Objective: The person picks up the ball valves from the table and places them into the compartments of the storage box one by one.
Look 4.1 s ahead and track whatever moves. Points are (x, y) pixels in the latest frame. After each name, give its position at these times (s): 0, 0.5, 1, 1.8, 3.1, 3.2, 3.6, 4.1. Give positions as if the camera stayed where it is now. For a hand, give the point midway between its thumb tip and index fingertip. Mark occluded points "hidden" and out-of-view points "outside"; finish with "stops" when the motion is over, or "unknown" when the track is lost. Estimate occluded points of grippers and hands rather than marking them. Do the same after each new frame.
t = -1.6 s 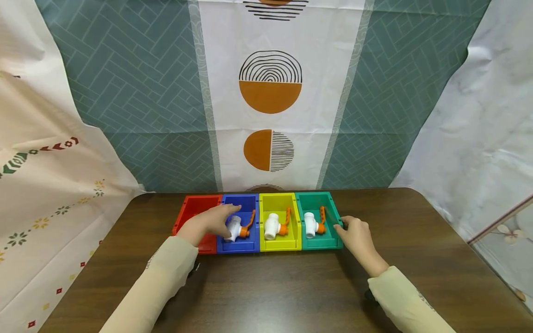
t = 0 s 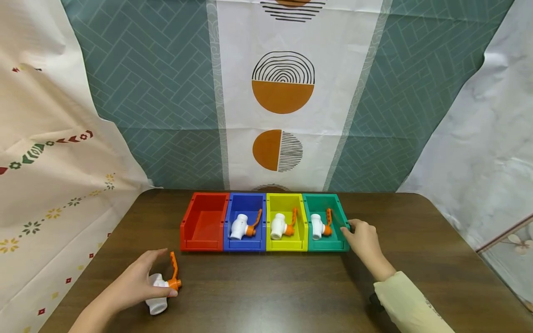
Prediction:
white ball valve with orange handle: (162, 290) (164, 289) (163, 289) (161, 263) (198, 216) (200, 216) (203, 220) (207, 222)
left hand: (169, 271) (163, 293) (161, 293) (157, 268) (194, 218) (195, 219) (199, 221) (204, 224)

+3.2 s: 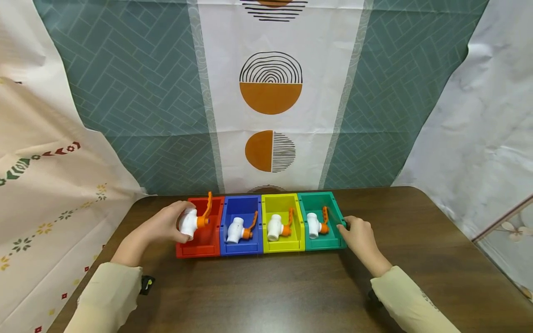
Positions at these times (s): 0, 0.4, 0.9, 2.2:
white ball valve with orange handle: (194, 222) (197, 225) (202, 227) (203, 232)
left hand: (189, 225) (193, 227) (199, 229) (197, 233)

